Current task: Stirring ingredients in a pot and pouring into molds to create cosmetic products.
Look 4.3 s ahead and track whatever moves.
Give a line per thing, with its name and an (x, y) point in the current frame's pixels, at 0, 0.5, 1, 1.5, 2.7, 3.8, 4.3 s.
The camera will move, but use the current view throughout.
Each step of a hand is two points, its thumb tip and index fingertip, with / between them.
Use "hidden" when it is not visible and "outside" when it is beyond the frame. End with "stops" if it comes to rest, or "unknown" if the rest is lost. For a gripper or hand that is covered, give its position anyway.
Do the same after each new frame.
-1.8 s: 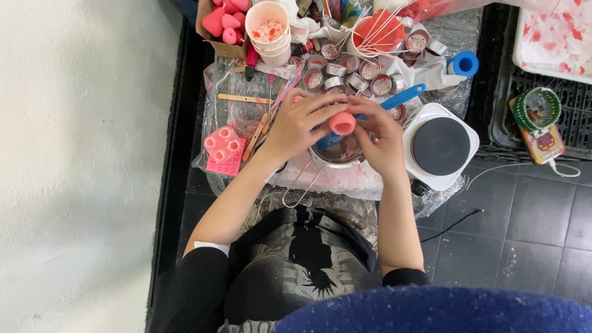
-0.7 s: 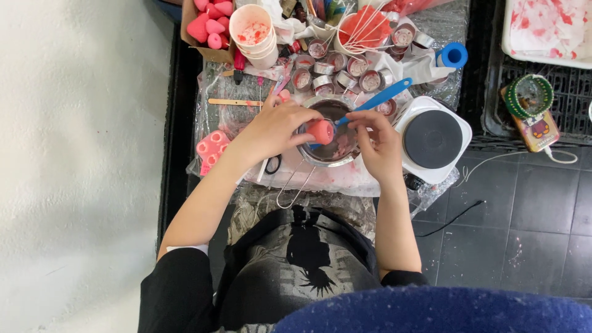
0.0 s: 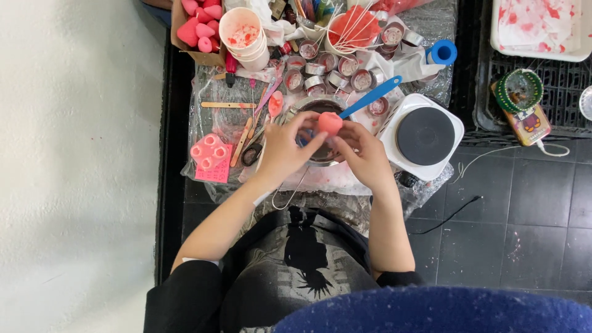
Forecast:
small round pink silicone mold: (329, 124) (332, 126) (338, 118) (344, 110) (343, 119) (345, 137) (326, 135)
left hand: (327, 138)/(319, 120) (318, 151)/(311, 122) (300, 152)/(294, 131) (302, 152)/(297, 132) (309, 158)/(300, 135) (306, 150)/(299, 127) (332, 154)/(313, 125)
right hand: (337, 141)/(336, 124) (333, 140)/(338, 113) (343, 128)/(342, 106) (350, 115)/(344, 102) (348, 129)/(344, 109) (341, 144)/(354, 127) (322, 144)/(342, 127)

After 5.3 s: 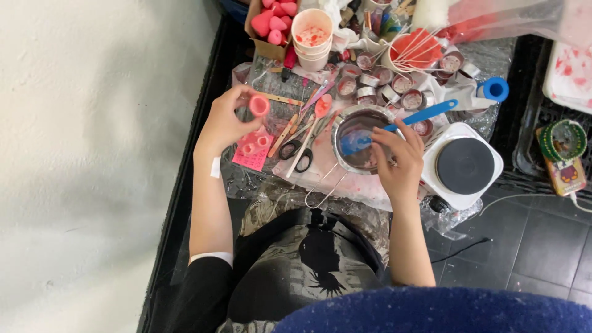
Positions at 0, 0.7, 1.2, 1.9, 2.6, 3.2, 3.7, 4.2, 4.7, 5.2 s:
small round pink silicone mold: (259, 105) (276, 109) stops
blue silicone spatula: (401, 123) (401, 123) (401, 123) (401, 123) (392, 137) (414, 148) (418, 162) (390, 179) (415, 161) (401, 164)
steel melting pot with wire handle: (365, 139) (365, 139) (365, 139) (365, 139) (364, 140) (371, 140) (377, 144) (384, 147) (382, 145) (380, 144)
left hand: (261, 121)/(255, 95) (271, 119)/(280, 101) (270, 122)/(288, 98) (345, 172)/(331, 128) (339, 175)/(330, 129) (341, 177)/(334, 129) (347, 180)/(342, 140) (350, 178)/(348, 142) (349, 178)/(342, 141) (346, 176)/(339, 138)
right hand: (376, 144)/(376, 138) (363, 153)/(365, 149) (369, 147)/(369, 142) (388, 140)/(380, 130) (406, 127)/(396, 126) (408, 152)/(410, 150) (406, 165)/(407, 163) (387, 172)/(383, 179) (417, 161)/(418, 162) (395, 171)/(395, 167)

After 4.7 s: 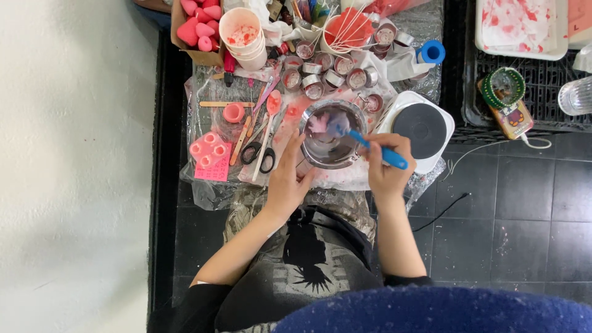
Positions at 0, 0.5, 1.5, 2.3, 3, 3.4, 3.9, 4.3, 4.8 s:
blue silicone spatula: (367, 143) (354, 149) (372, 130) (376, 132) (359, 131) (375, 141) (387, 149) (378, 160) (376, 163)
steel melting pot with wire handle: (333, 133) (332, 132) (334, 134) (338, 136) (344, 139) stops
left hand: (316, 170)/(299, 134) (313, 168)/(298, 131) (319, 171)/(311, 151) (319, 172)/(305, 142) (320, 172)/(315, 146) stops
right hand: (376, 141)/(378, 141) (357, 155)/(356, 150) (366, 123)/(380, 123) (368, 131)/(381, 126) (352, 132)/(356, 129) (369, 142)/(374, 137) (378, 152)/(379, 149) (365, 167)/(374, 164) (360, 175)/(371, 168)

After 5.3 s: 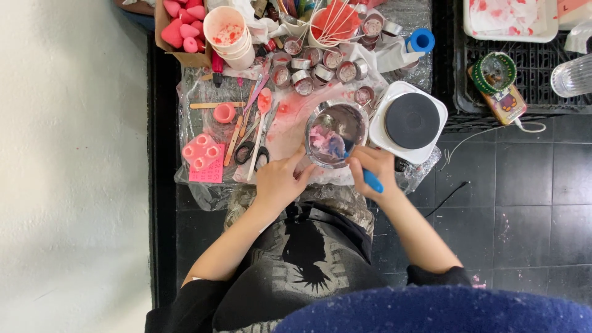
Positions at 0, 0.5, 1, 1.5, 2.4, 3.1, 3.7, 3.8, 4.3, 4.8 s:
blue silicone spatula: (356, 165) (354, 162) (375, 151) (365, 145) (358, 145) (355, 143) (354, 141) (356, 141) stops
steel melting pot with wire handle: (337, 133) (333, 135) (319, 131) (312, 135) stops
left hand: (315, 167)/(304, 144) (315, 172)/(304, 148) (302, 168)/(292, 142) (291, 163)/(271, 130) (316, 141)/(324, 128) (321, 141)/(325, 127) (319, 142)/(315, 139) (317, 146)/(315, 142) (318, 139)/(320, 128) (317, 143)/(325, 123)
right hand: (352, 158)/(351, 164) (372, 154)/(348, 159) (387, 143)/(377, 146) (385, 141)/(373, 147) (374, 138)/(360, 143) (370, 135)/(357, 141) (371, 132)/(358, 138) (374, 131)/(360, 137) stops

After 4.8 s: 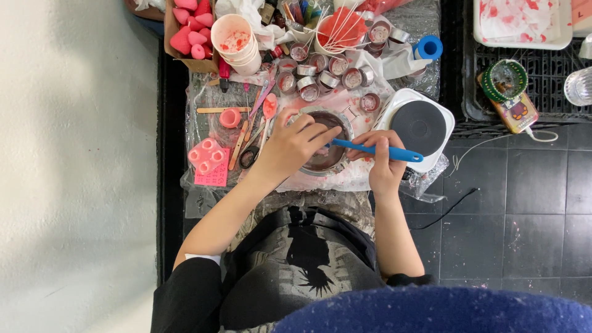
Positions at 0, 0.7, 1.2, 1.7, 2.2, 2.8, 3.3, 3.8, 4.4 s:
left hand: (324, 149)/(334, 129) (325, 150)/(325, 134) (328, 144)/(328, 137) (326, 140)/(323, 135) (308, 135)/(314, 131) (304, 138)/(309, 134) (328, 150)/(326, 140) (331, 145)/(329, 140) (312, 137)/(314, 126)
right hand: (385, 138)/(370, 144) (386, 137)/(371, 143) (382, 141)/(367, 147) (379, 144)/(364, 150) (372, 141)/(358, 149) (390, 135)/(375, 142) (392, 136)/(376, 143) stops

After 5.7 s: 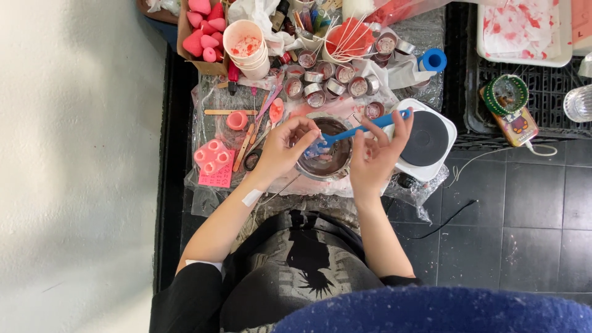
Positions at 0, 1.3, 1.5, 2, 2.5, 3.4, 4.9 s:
blue silicone spatula: (357, 131) (355, 128) (355, 128) (355, 128) (355, 128) (355, 128) (369, 137)
left hand: (315, 135)/(316, 132) (319, 137)/(321, 132) (321, 139)/(321, 134) (308, 139)/(306, 134) (206, 94)/(206, 91) (297, 169)/(282, 127) (317, 149)/(322, 141)
right hand: (359, 132)/(399, 112) (332, 138)/(334, 132) (328, 140)/(332, 134) (329, 137)/(332, 133) (333, 143)/(328, 135) (360, 137)/(383, 135) (403, 123)/(386, 129)

